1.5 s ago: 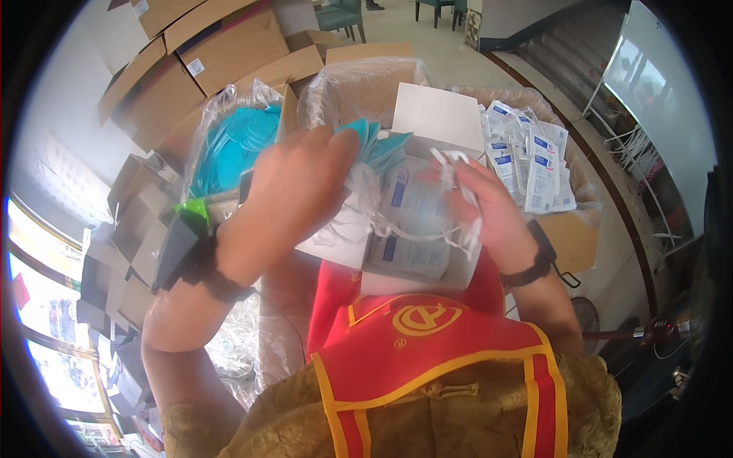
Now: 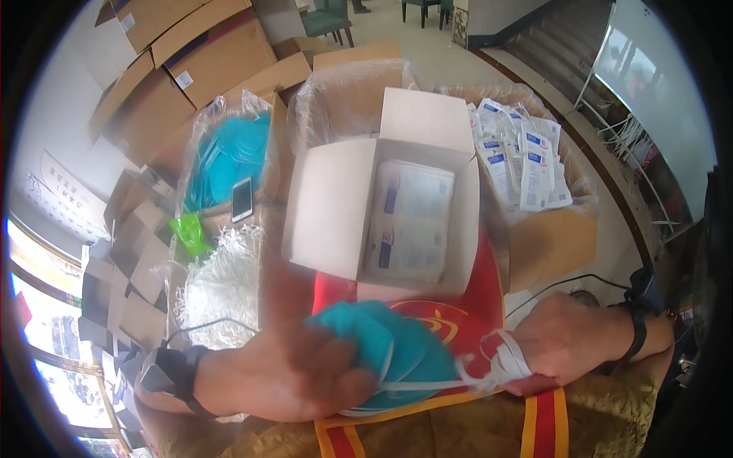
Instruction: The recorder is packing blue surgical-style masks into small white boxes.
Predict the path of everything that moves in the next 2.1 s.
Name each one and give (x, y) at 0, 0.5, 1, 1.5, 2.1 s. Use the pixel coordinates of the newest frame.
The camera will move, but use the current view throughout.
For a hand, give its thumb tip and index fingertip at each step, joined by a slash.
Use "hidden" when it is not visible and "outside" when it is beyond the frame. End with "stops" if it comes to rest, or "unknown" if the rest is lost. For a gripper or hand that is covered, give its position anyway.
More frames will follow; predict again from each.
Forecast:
stack of teal masks with white straps: (384, 353) (322, 182) (422, 191) (395, 184) (376, 214)
left hand: (314, 371)/(325, 362) (329, 205)/(314, 175) (394, 223)/(380, 190) (378, 210)/(397, 196) (333, 222)/(352, 203)
right hand: (516, 367)/(518, 348) (473, 218)/(459, 216) (448, 202)/(425, 185) (450, 181)/(408, 194) (429, 268)/(421, 263)

